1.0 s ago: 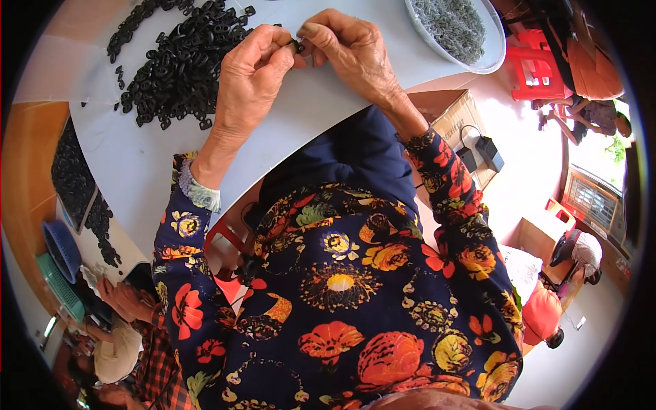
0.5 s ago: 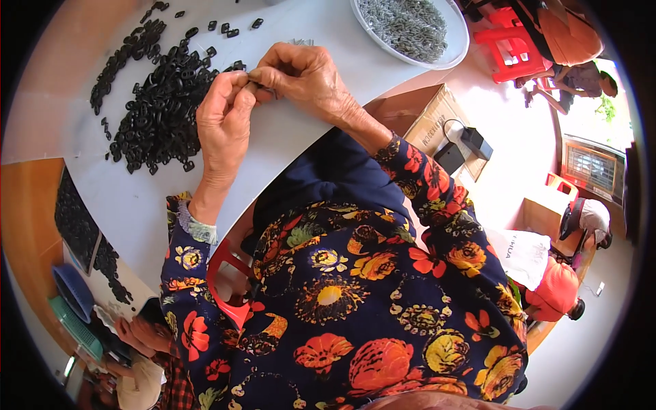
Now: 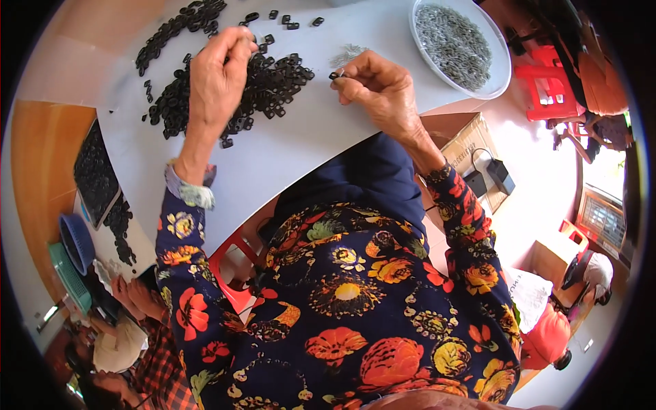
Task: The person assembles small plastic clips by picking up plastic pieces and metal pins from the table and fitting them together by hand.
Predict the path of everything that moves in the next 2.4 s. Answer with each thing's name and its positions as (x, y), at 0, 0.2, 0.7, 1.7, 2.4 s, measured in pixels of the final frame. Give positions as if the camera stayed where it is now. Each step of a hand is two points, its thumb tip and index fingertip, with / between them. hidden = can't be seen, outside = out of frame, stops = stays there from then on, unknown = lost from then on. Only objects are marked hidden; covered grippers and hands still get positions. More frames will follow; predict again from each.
small black clip part with metal pin: (335, 75) (329, 81) (326, 85) (331, 65) (321, 73)
black oval plastic piece: (251, 16) (251, 16) (271, 31) (320, 71) (313, 58)
left hand: (245, 40)/(246, 37) (220, 29)/(221, 25) (251, 22)/(248, 14) (307, 70)/(317, 80) (304, 69)/(297, 75)
right hand: (336, 83)/(341, 81) (335, 90)/(341, 88) (336, 92)/(339, 88) (338, 66)/(331, 56) (330, 73)/(326, 58)

